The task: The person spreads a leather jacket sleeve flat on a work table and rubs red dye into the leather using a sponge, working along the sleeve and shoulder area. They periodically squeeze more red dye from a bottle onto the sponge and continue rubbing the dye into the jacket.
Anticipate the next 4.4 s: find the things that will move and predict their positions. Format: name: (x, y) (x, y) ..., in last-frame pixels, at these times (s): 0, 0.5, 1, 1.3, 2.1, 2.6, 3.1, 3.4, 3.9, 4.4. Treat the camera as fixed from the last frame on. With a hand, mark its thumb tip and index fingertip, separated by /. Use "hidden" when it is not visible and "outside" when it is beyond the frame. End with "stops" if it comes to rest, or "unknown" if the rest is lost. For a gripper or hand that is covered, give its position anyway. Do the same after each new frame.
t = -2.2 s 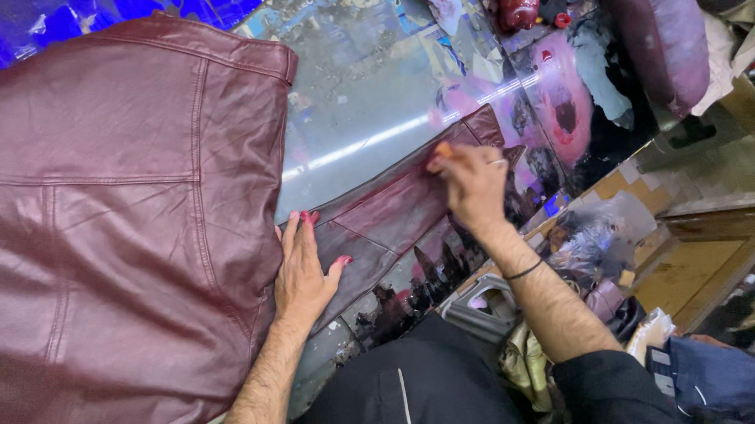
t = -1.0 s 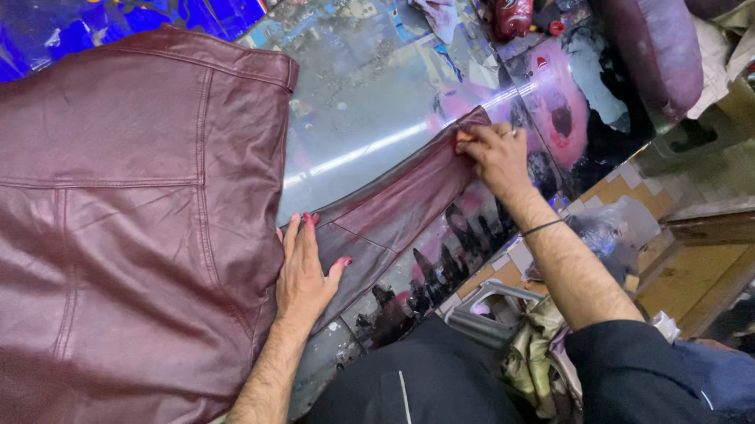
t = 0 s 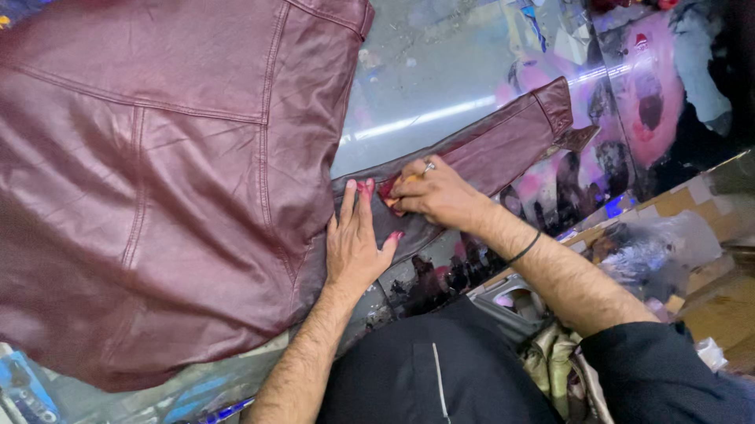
red-stained yellow sponge: (390, 194) (439, 188) (408, 206) (401, 196) (439, 219) (411, 198) (405, 198) (460, 197) (392, 172) (480, 183)
left hand: (396, 237)/(361, 184) (395, 234)/(365, 183) (411, 250)/(367, 196) (408, 246)/(364, 194) (411, 247)/(369, 190) (411, 248)/(369, 190) (413, 247)/(368, 189) (413, 249)/(369, 191) (408, 250)/(362, 194) (403, 251)/(363, 196)
right hand: (414, 198)/(399, 195) (458, 194)/(439, 188) (438, 218)/(419, 209) (423, 208)/(402, 201) (460, 228)/(444, 218) (429, 209)/(418, 202) (425, 206)/(412, 202) (466, 211)/(455, 204) (408, 183)/(394, 177) (498, 198)/(480, 191)

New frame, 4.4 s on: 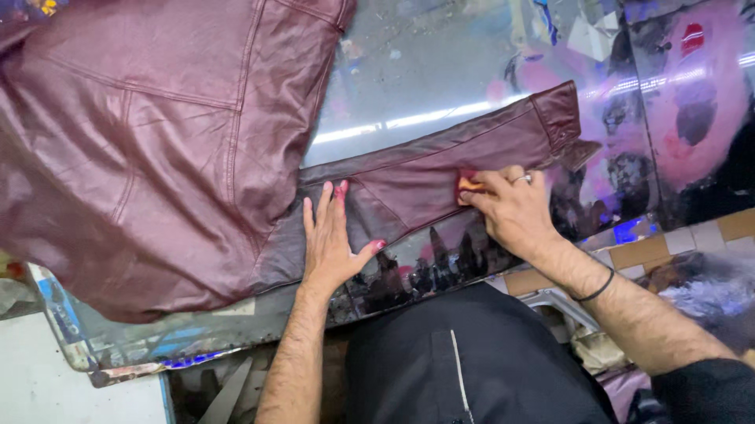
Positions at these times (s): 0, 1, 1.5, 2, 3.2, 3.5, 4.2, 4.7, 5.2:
red-stained yellow sponge: (468, 186) (680, 109) (685, 125) (562, 169) (420, 209) (428, 211) (475, 164) (443, 172) (414, 168)
left hand: (381, 245)/(339, 186) (371, 246)/(333, 190) (380, 241)/(342, 186) (392, 236)/(350, 179) (409, 236)/(361, 175) stops
right hand: (487, 204)/(467, 194) (686, 106)/(685, 92) (691, 129)/(697, 114) (578, 187)/(578, 167) (444, 216)/(423, 213) (452, 225)/(431, 220) (482, 182)/(470, 175) (444, 191)/(433, 190) (424, 182)/(410, 180)

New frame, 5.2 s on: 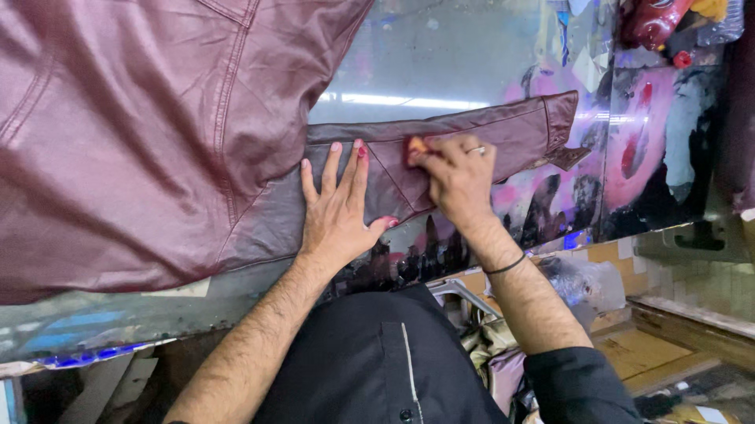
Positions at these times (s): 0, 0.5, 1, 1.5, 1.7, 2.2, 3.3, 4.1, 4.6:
red-stained yellow sponge: (416, 151) (391, 179) (441, 177) (421, 203) (497, 183) (462, 160) (422, 172) (396, 166) (429, 197)
left hand: (390, 225)/(363, 149) (390, 226)/(361, 147) (389, 225)/(360, 148) (386, 228)/(358, 150) (387, 227)/(359, 150) (385, 227)/(357, 148) (386, 230)/(357, 150) (378, 230)/(347, 151) (372, 226)/(342, 150)
right hand: (423, 168)/(411, 163) (418, 190)/(396, 188) (458, 191)/(439, 188) (439, 226)/(426, 211) (493, 201)/(484, 188) (469, 176)/(457, 166) (435, 194)/(424, 178) (403, 187)/(393, 171) (435, 213)/(431, 197)

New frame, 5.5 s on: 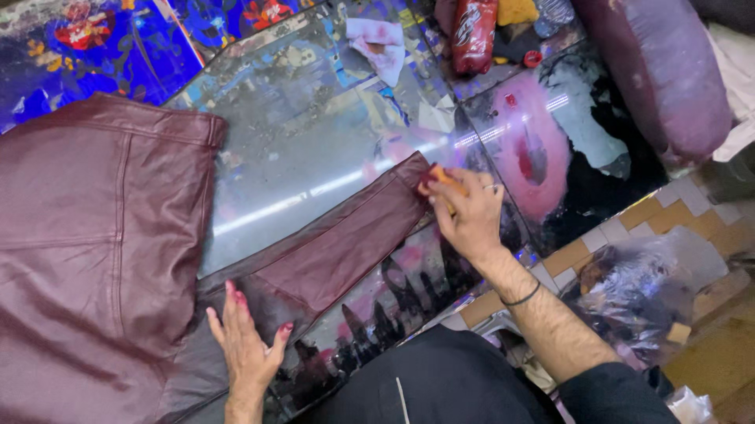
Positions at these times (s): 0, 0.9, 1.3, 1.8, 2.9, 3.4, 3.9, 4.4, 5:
red-stained yellow sponge: (434, 180) (537, 135) (552, 167) (484, 230) (480, 205) stops
red dye bottle: (474, 29) (474, 29) (474, 29) (458, 19) (438, 42) (403, 73) (405, 81) (419, 66) (424, 64)
left hand: (291, 325)/(237, 291) (265, 327)/(213, 296) (359, 209)/(330, 172) (466, 29)/outside (440, 50)/(424, 21) (408, 75)/(390, 45) (407, 81)/(388, 56) (420, 69)/(404, 40) (428, 60)/(407, 32)
right hand: (438, 198)/(434, 186) (543, 139)/(532, 135) (561, 187)/(563, 168) (485, 245)/(512, 225) (478, 214)/(503, 195) (478, 212)/(498, 194) (480, 208)/(500, 189) (476, 212)/(495, 193) (476, 214)/(497, 194)

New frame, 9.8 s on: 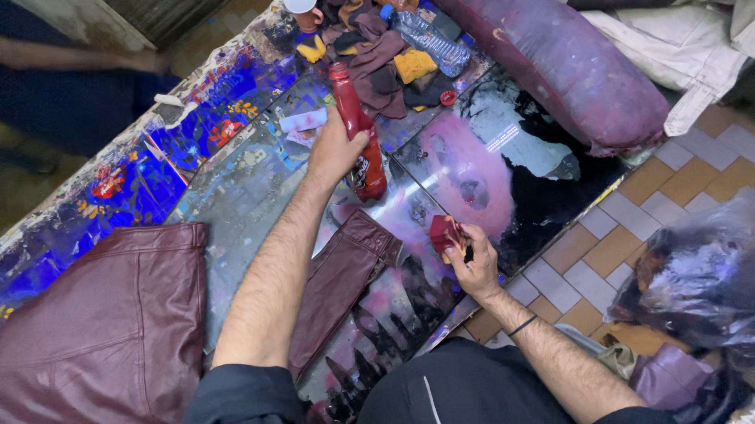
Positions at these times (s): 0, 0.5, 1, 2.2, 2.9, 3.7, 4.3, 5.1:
red dye bottle: (359, 133) (363, 136) (386, 148) (369, 149) stops
left hand: (364, 132)/(341, 112) (372, 145)/(352, 118) (386, 168)/(388, 132) (384, 147)/(386, 131) stops

